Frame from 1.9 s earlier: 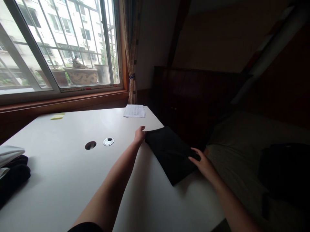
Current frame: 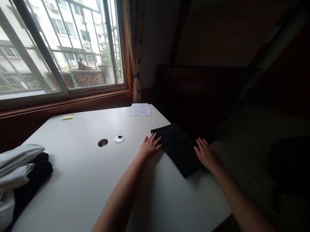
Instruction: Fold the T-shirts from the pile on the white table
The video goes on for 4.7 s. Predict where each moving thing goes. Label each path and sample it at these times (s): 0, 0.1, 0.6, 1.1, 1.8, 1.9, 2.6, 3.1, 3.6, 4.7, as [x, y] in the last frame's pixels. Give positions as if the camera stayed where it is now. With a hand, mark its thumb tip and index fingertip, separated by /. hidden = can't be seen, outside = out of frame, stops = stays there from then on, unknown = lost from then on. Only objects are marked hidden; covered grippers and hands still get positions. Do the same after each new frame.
white T-shirt: [15, 171] [15, 171] [15, 171] outside outside outside [117, 188] [122, 198] [118, 203] [107, 199]
left hand: [162, 146]/[162, 138] [161, 148]/[160, 138] [135, 174]/[138, 160] outside [12, 172]/[4, 170] [48, 167]/[45, 162] [115, 206]/[124, 185] [109, 197]/[116, 184] [106, 184]/[112, 180] [83, 171]/[81, 164]
right hand: [193, 148]/[193, 139] [185, 153]/[184, 142] [172, 182]/[168, 165] [148, 196]/[141, 178] [135, 192]/[129, 175] [136, 191]/[130, 173] [145, 167]/[145, 166] [155, 157]/[154, 155] [150, 160]/[148, 158] [145, 165]/[144, 160]

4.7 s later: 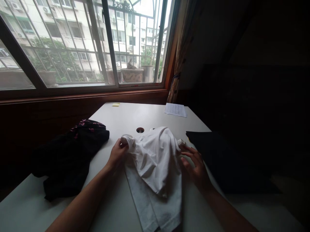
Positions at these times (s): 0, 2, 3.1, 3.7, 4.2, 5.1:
white T-shirt: [154, 169] [148, 164] [159, 173] [146, 176] [146, 176] [144, 185]
left hand: [130, 145]/[128, 140] [125, 139]/[120, 138] [133, 148]/[134, 145] [132, 151]/[132, 144] [130, 149]/[131, 145] [129, 170]/[133, 145]

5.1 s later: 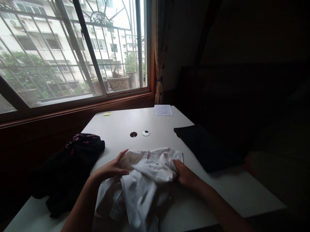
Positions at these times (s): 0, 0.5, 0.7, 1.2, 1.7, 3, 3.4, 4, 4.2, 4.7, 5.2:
white T-shirt: [143, 182] [141, 181] [142, 185] [141, 136] [141, 148] [144, 178] stops
left hand: [127, 172]/[129, 150] [107, 169]/[106, 170] [83, 165]/[84, 166] [90, 115]/[84, 105] [126, 198]/[126, 180] unknown
right hand: [173, 177]/[167, 165] [187, 155]/[185, 152] unknown

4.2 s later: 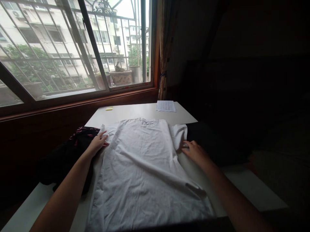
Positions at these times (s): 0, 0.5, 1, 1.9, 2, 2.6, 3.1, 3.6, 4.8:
white T-shirt: [144, 169] [145, 169] [144, 170] [144, 169] [144, 169] [146, 174] [150, 173] [153, 172] [148, 171]
left hand: [108, 136]/[107, 131] [90, 131]/[92, 129] unknown
right hand: [184, 148]/[184, 143] [184, 144]/[182, 144] [192, 139]/[188, 138] [168, 159]/[164, 151] [165, 165]/[160, 156] [174, 172]/[169, 165] [186, 136]/[190, 129] [200, 135]/[200, 129] [205, 137]/[202, 132]

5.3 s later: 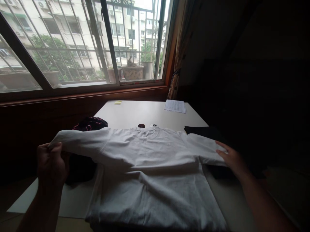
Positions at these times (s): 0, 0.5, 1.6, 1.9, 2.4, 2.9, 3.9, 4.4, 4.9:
white T-shirt: [150, 170] [150, 170] [150, 167] [149, 166] [152, 167] [152, 167] [144, 169] [145, 171] [146, 171]

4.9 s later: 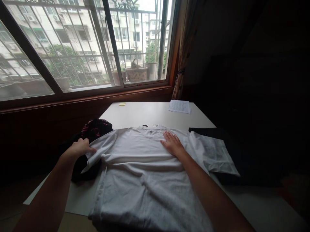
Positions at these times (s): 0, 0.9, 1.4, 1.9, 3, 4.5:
white T-shirt: [148, 173] [148, 172] [148, 168] [148, 165] [151, 169] [152, 172]
left hand: [97, 149]/[89, 146] [122, 130]/[123, 126] [135, 134]/[132, 129] [134, 131]/[132, 126] [129, 174]/[130, 160] [128, 174]/[129, 160]

